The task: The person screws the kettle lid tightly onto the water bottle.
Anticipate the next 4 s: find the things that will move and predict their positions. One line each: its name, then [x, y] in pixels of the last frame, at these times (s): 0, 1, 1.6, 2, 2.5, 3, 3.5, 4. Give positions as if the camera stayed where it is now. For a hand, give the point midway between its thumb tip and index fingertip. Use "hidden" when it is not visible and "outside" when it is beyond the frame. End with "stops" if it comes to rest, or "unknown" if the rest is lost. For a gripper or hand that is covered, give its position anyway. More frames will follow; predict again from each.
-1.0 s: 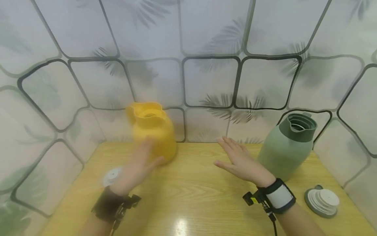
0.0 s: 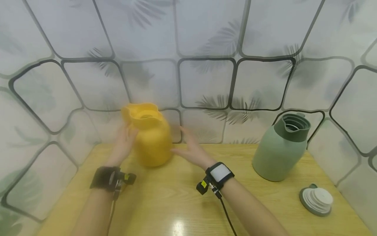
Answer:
yellow thermos jug: [150, 136] [150, 136] [150, 137] [150, 136] [156, 132] [172, 133] [189, 144] [201, 156]
left hand: [132, 124] [133, 126] [134, 127] [134, 127] [139, 124] [155, 125] [172, 136] [180, 148]
right hand: [176, 137] [162, 141] [161, 139] [161, 138] [170, 136] [187, 140] [207, 152] [219, 162]

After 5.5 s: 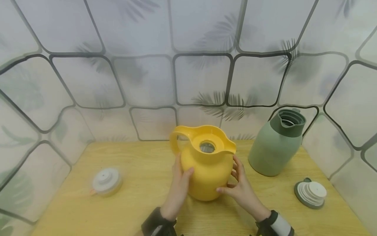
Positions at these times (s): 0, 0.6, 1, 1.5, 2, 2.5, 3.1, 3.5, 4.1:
left hand: [186, 158] [183, 157] [170, 136] [181, 133] [176, 137] [176, 154] [177, 167] [189, 178] [190, 178]
right hand: [225, 170] [225, 169] [229, 172] [222, 179] [220, 175] [225, 171] [226, 167] [229, 162] [224, 164]

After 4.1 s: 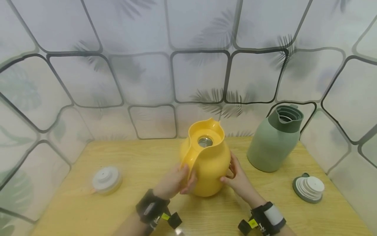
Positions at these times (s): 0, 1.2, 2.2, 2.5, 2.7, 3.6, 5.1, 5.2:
left hand: [189, 175] [209, 184] [217, 187] [221, 187] [223, 186] [177, 163] [107, 157] [108, 159]
right hand: [223, 161] [223, 157] [224, 157] [226, 158] [231, 158] [236, 159] [216, 179] [216, 180]

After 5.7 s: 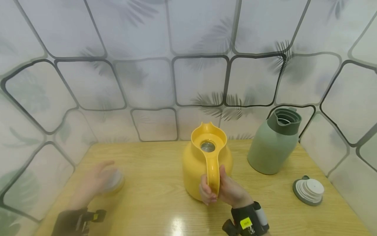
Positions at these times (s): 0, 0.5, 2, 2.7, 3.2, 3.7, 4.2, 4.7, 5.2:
yellow and white lid: [111, 180] [112, 179] [113, 179] [114, 171] [115, 166] [121, 150] [134, 135] [142, 123] [152, 113]
left hand: [114, 163] [119, 170] [119, 171] unknown

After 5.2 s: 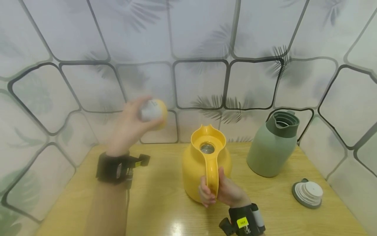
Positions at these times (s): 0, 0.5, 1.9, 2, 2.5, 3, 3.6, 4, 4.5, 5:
yellow and white lid: [154, 113] [164, 104] [187, 96] [188, 95] [196, 99] [200, 107] [204, 119] [206, 125] [208, 129] [210, 132]
left hand: [158, 108] [166, 101] [189, 88] [190, 88] [197, 95] [200, 107] [203, 120] [206, 122] [208, 127] [210, 130]

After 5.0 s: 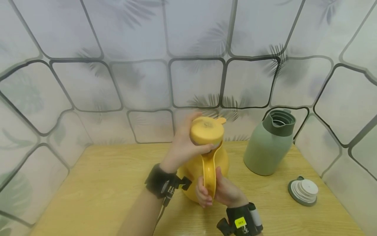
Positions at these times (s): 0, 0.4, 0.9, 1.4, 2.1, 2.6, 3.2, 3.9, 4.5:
left hand: [207, 129] [206, 129] [204, 131] [204, 133] [205, 135] [207, 134] [209, 129] [212, 127] [214, 136]

